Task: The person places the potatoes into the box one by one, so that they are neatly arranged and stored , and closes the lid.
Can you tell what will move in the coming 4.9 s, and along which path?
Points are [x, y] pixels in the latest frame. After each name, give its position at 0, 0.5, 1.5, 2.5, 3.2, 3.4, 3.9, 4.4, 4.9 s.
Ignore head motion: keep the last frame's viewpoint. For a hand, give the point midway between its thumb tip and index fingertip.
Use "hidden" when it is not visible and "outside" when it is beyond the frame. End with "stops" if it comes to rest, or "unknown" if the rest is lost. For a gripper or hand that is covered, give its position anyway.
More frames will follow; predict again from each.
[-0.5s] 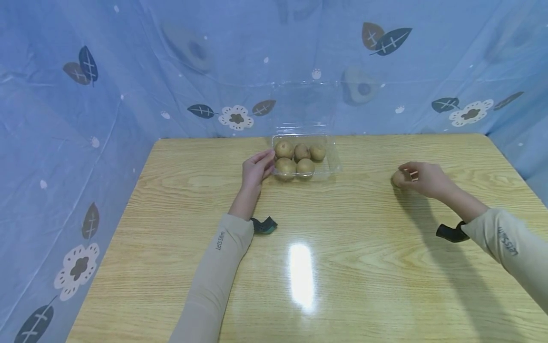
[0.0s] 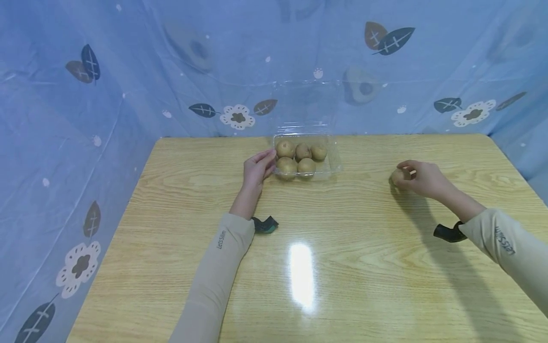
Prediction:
small brown potato: [397, 177] [377, 158] [325, 154] [321, 161] [322, 163] stops
left hand: [276, 151] [276, 151] [277, 151] [276, 150] [276, 150] [276, 150] [276, 150] [276, 151] [268, 131]
right hand: [399, 174] [377, 156] [321, 155] [321, 159] [322, 162] [322, 160] [320, 160] [323, 152] [336, 124]

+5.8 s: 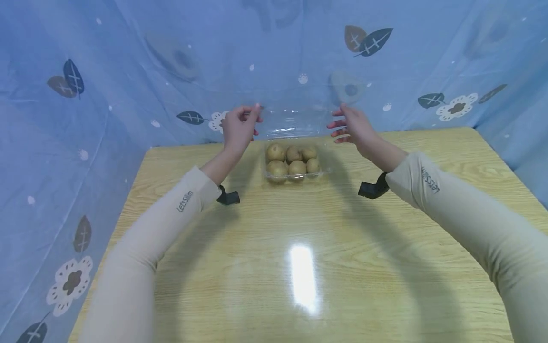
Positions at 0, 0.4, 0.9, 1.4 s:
clear plastic box's hinged lid: [295, 112] [296, 142] [295, 156] [295, 156]
left hand: [261, 107] [264, 145] [267, 168] [268, 176]
right hand: [338, 108] [336, 136] [333, 161] [330, 172]

